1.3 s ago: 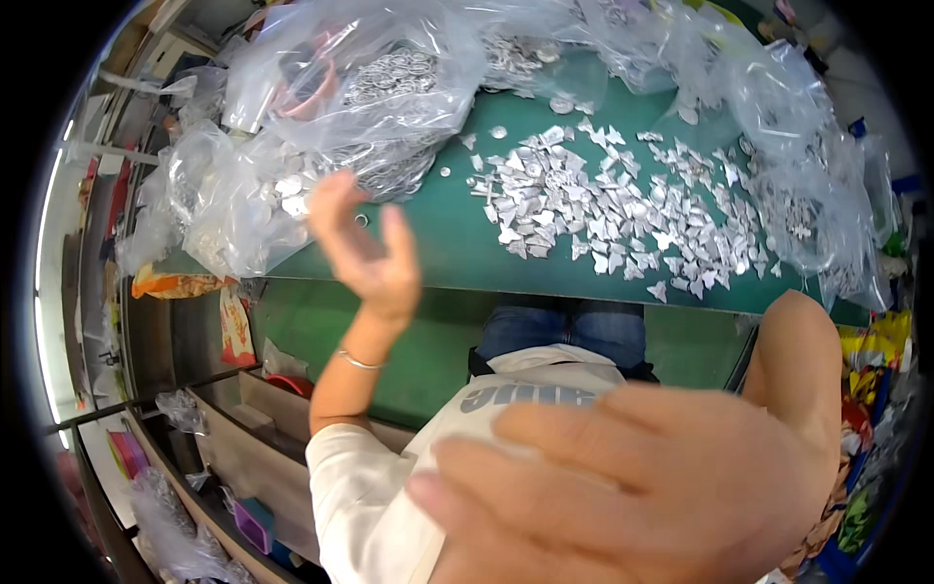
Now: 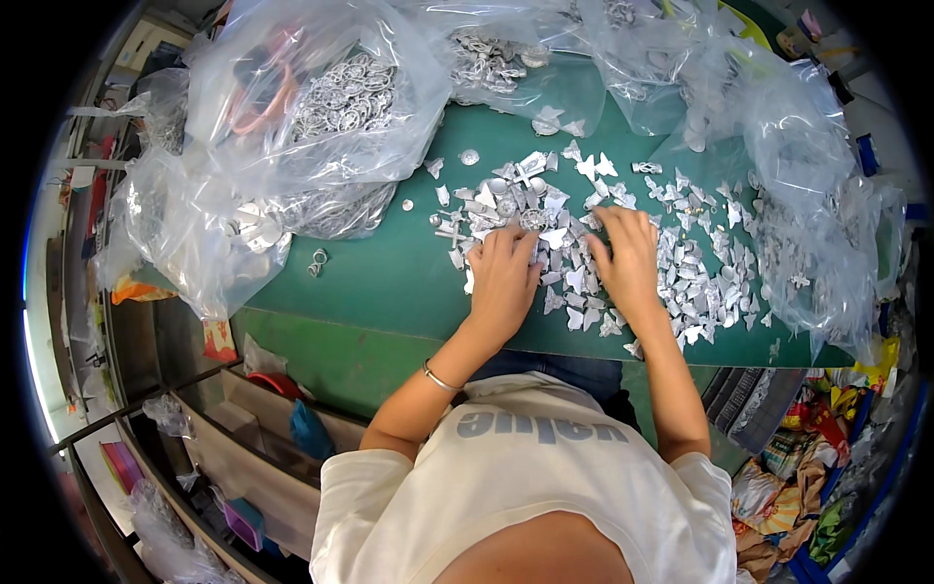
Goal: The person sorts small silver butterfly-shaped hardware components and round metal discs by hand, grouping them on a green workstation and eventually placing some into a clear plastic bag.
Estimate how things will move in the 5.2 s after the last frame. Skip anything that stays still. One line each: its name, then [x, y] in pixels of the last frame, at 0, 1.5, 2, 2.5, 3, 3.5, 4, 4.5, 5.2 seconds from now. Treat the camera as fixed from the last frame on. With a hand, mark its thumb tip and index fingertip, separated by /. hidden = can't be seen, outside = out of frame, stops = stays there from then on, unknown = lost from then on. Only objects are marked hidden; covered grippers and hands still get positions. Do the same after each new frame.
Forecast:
handful of silver butterfly pieces: hidden hidden hidden hidden hidden [531, 275] hidden hidden [654, 270]
small bunch of silver butterfly pieces: hidden hidden hidden hidden [679, 283] [734, 320] [739, 331] [744, 342] hidden
left hand: [538, 265]/[538, 236] [535, 264]/[551, 270] [541, 288]/[540, 262] [517, 251]/[514, 242] [526, 273]/[518, 263] [542, 251]/[556, 254] [661, 290]/[670, 265] [688, 315]/[691, 298] [679, 264]/[682, 268]
right hand: [586, 241]/[592, 222] [566, 215]/[563, 197] [595, 281]/[590, 260] [615, 262]/[619, 261] [690, 260]/[678, 264] [721, 297]/[714, 295] [684, 298]/[697, 296] [760, 312]/[746, 313] [709, 321]/[717, 311]

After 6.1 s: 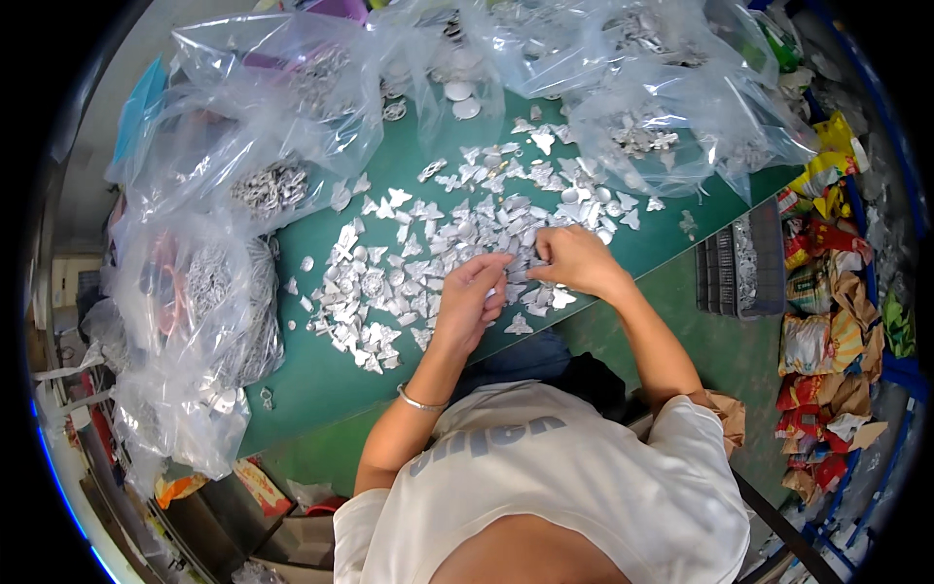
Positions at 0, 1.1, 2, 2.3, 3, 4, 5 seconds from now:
handful of silver butterfly pieces: [489, 295] hidden [472, 273] [482, 272] [507, 269] [503, 266] [485, 286]
left hand: [498, 265]/[510, 261] [535, 253]/[525, 236] [473, 248]/[480, 254] [462, 259]/[466, 253] [500, 235]/[528, 235] [485, 224]/[528, 233] [484, 240]/[495, 257]
right hand: [534, 271]/[555, 259] [575, 228]/[579, 209] [573, 210]/[566, 204] [576, 204]/[580, 188] [556, 202]/[551, 192] [582, 209]/[577, 207] [584, 231]/[585, 220]

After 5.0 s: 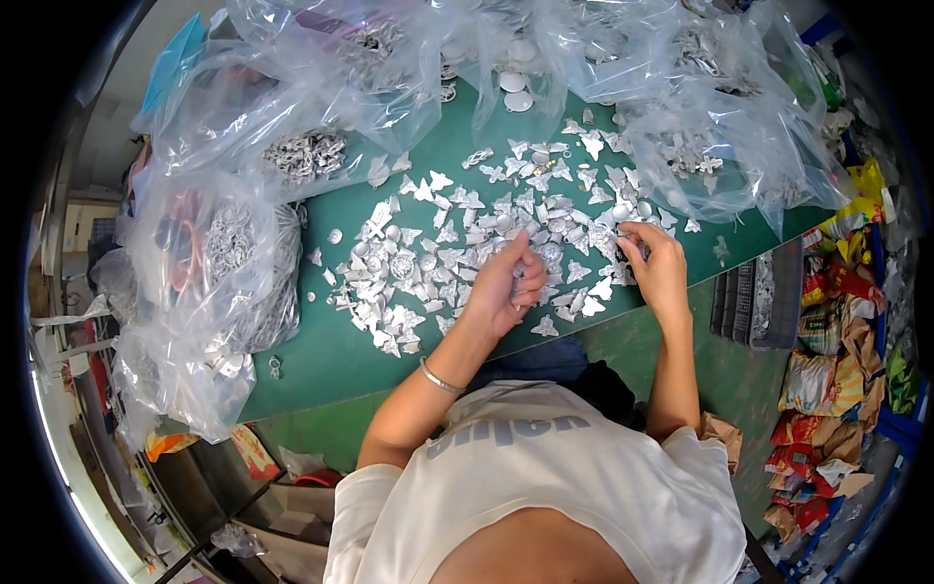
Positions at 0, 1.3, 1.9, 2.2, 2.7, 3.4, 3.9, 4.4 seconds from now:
handful of silver butterfly pieces: [518, 283] hidden hidden [578, 231] [573, 254] [570, 255] [564, 253] [557, 242]
small bunch of silver butterfly pieces: hidden [662, 274] [688, 266] [674, 267] [651, 265] hidden hidden hidden
left hand: [523, 236]/[532, 255] [606, 264]/[604, 244] [602, 249]/[607, 237] [595, 224]/[603, 231] [563, 211]/[608, 218] [552, 215]/[587, 207] [552, 217]/[585, 194] [540, 218]/[564, 195]
right hand: [622, 241]/[624, 230] [685, 236]/[657, 230] [704, 233]/[684, 225] [699, 231]/[673, 224] [682, 228]/[651, 219] [604, 261]/[608, 243] [639, 247]/[636, 229] [536, 288]/[540, 261]

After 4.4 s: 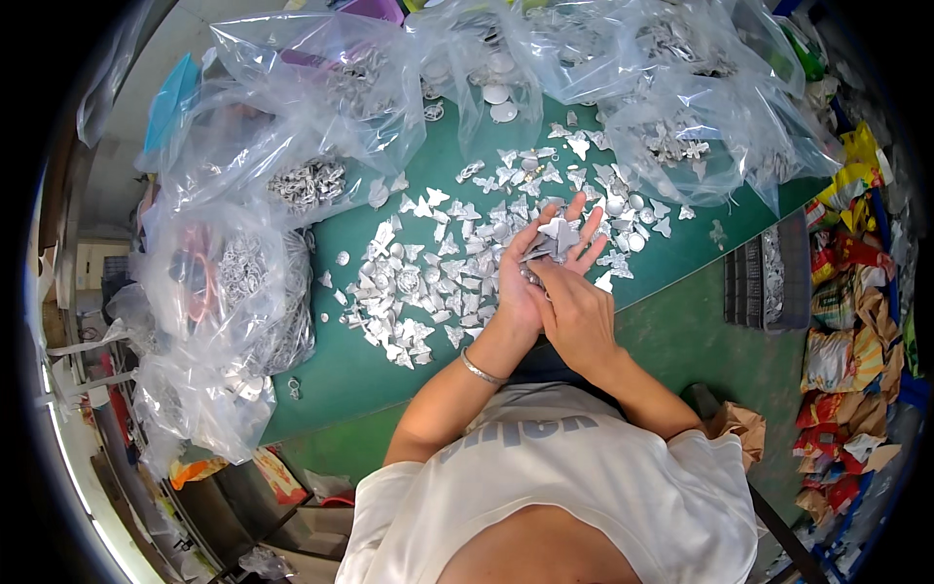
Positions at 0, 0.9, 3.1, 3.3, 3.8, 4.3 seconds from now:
handful of silver butterfly pieces: [553, 242] [527, 291] [508, 330] [506, 330] stops
small bunch of silver metal pieces: hidden [642, 229] hidden [600, 235] [586, 187] hidden
left hand: [534, 222]/[555, 197] [524, 259]/[530, 253] [509, 295]/[518, 286] [507, 296]/[514, 287] stops
right hand: [537, 289]/[538, 262] [636, 232]/[643, 217] [569, 240]/[586, 229] [579, 219]/[584, 223] [562, 195]/[566, 189] [555, 215]/[559, 201]

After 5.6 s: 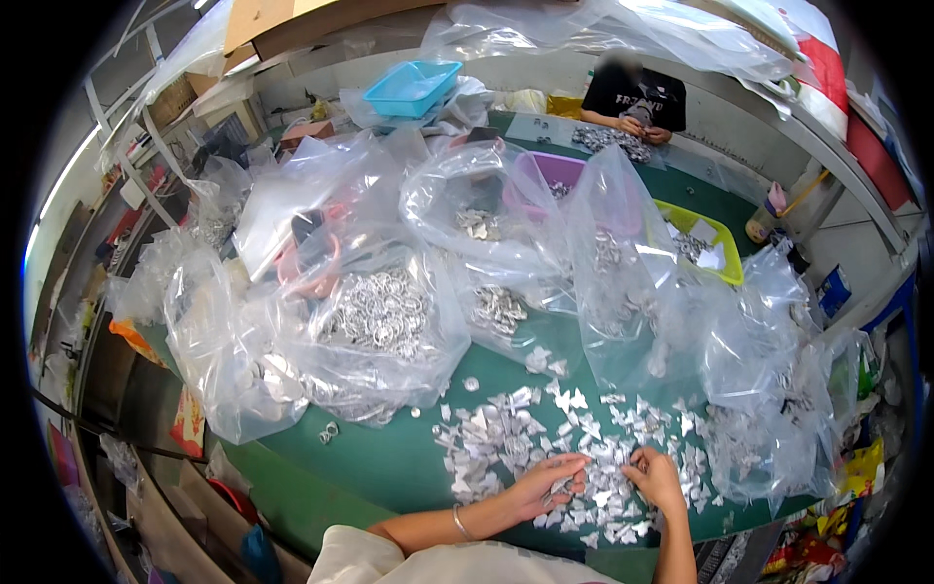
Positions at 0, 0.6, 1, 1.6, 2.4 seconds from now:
handful of silver butterfly pieces: [559, 486] [535, 469] [535, 468] [540, 465] [499, 304]
small bunch of silver metal pieces: hidden [672, 469] [654, 453] [629, 430] [621, 490]
left hand: [580, 461]/[588, 461] [551, 450]/[558, 452] [548, 446]/[558, 446] [555, 445]/[565, 443] [489, 268]/[500, 268]
right hand: [624, 469]/[638, 463] [674, 460]/[663, 460] [618, 460]/[627, 457] [617, 430]/[630, 430] [622, 464]/[614, 474]

